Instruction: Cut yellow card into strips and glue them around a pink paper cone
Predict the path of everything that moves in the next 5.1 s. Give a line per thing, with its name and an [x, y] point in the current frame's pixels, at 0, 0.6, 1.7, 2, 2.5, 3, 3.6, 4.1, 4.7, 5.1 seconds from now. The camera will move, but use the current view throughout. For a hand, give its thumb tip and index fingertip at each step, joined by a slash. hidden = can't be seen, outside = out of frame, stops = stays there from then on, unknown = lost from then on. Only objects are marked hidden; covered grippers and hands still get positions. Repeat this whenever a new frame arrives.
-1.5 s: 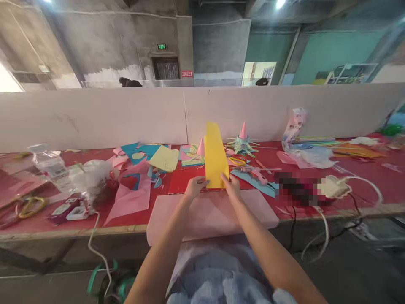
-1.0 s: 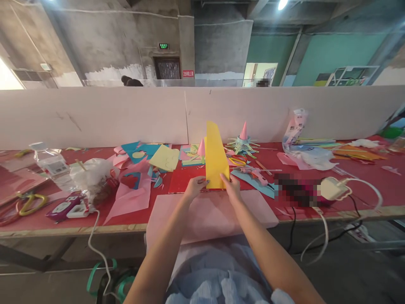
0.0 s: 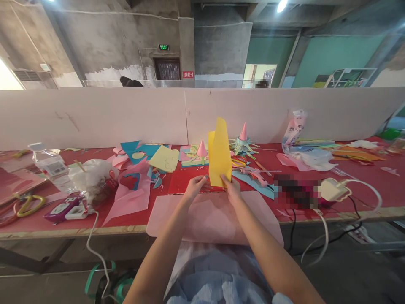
folded yellow card: [220, 155] [218, 155] [215, 155] [216, 155] [215, 158] [222, 167] [230, 171] [229, 169] [221, 167] [221, 170]
left hand: [208, 175]/[211, 179] [210, 179]/[208, 182] [209, 179]/[207, 182] [209, 179]/[206, 182] [210, 180]/[206, 184] [215, 186]/[210, 190] [217, 190]/[211, 193] [216, 189]/[210, 192] [214, 182]/[209, 186] [213, 182]/[208, 187]
right hand: [222, 175]/[221, 175] [222, 175]/[220, 174] [220, 175]/[220, 177] [220, 175]/[220, 177] [221, 175]/[219, 173] [226, 176]/[224, 172] [239, 171]/[238, 169] [240, 171]/[237, 168] [229, 173]/[225, 174] [231, 172]/[229, 174]

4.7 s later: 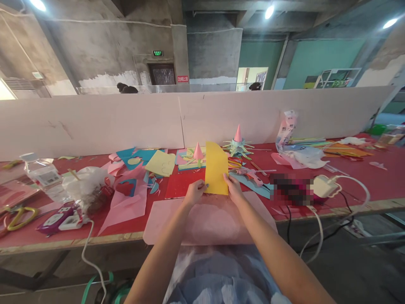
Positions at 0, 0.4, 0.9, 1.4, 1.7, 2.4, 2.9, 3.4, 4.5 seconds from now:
left hand: [210, 185]/[206, 189] [210, 185]/[205, 190] [209, 184]/[204, 189] [204, 179]/[201, 185] [205, 179]/[202, 184] [207, 181]/[203, 186] [208, 182]/[203, 187] [203, 178]/[206, 185] [207, 182]/[205, 187]
right hand: [224, 175]/[222, 176] [227, 174]/[225, 176] [225, 175]/[222, 175] [220, 178]/[218, 183] [221, 176]/[221, 182] [223, 176]/[224, 184] [223, 176]/[223, 184] [221, 178]/[220, 180] [219, 179]/[218, 182]

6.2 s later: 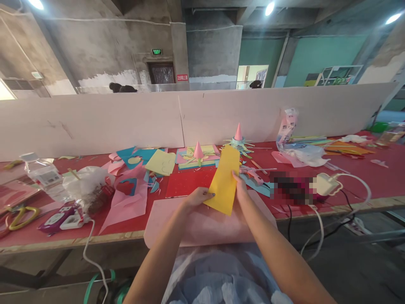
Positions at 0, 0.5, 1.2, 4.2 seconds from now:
folded yellow card: [225, 180] [222, 190] [207, 207] [210, 207]
left hand: [217, 195]/[215, 199] [208, 181]/[213, 187] [201, 178]/[199, 185] [206, 181]/[209, 183]

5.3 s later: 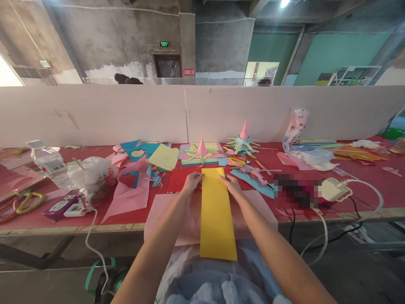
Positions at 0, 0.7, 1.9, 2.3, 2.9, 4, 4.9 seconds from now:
left hand: [205, 174]/[204, 177] [204, 173]/[203, 176] [204, 173]/[202, 177] [203, 173]/[201, 177] [203, 173]/[202, 177] [200, 171]/[199, 175] [192, 169]/[192, 172]
right hand: [220, 177]/[221, 178] [219, 178]/[219, 178] [218, 177]/[218, 178] [216, 172]/[217, 173] [219, 172]/[217, 176] [216, 174]/[217, 179] [211, 179]/[214, 182]

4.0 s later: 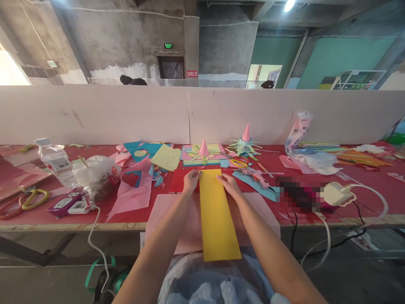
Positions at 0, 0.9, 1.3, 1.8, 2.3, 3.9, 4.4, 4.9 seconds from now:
folded yellow card: [216, 212] [213, 205] [213, 202] [213, 200] [210, 197] [217, 211] [219, 215] [221, 213]
left hand: [202, 172]/[201, 175] [194, 170]/[194, 173] [192, 169]/[192, 172] [189, 168]/[189, 171] [186, 169]/[187, 171] [203, 172]/[204, 176] [207, 174]/[206, 179] [212, 178]/[210, 183]
right hand: [219, 175]/[219, 180] [213, 180]/[216, 183] [213, 182]/[214, 185] [213, 182]/[214, 184] [213, 186]/[212, 185] [220, 176]/[220, 182] [224, 171]/[222, 179] [229, 170]/[225, 179]

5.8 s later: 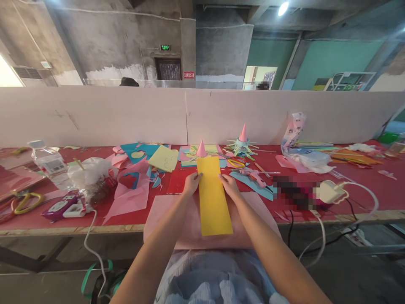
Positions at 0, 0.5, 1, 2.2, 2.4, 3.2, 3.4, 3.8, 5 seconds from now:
folded yellow card: [213, 195] [211, 189] [208, 186] [205, 182] [208, 184] [203, 182] [204, 181] [200, 179] [196, 176]
left hand: [203, 173]/[199, 181] [197, 170]/[193, 179] [193, 170]/[190, 178] [192, 170]/[191, 177] [195, 170]/[193, 178] [190, 169]/[189, 177] [190, 169]/[188, 177] [185, 169]/[187, 175] [182, 169]/[181, 178]
right hand: [220, 175]/[221, 183] [217, 178]/[219, 185] [216, 180]/[214, 184] [217, 178]/[214, 182] [217, 178]/[214, 182] [215, 180]/[213, 185] stops

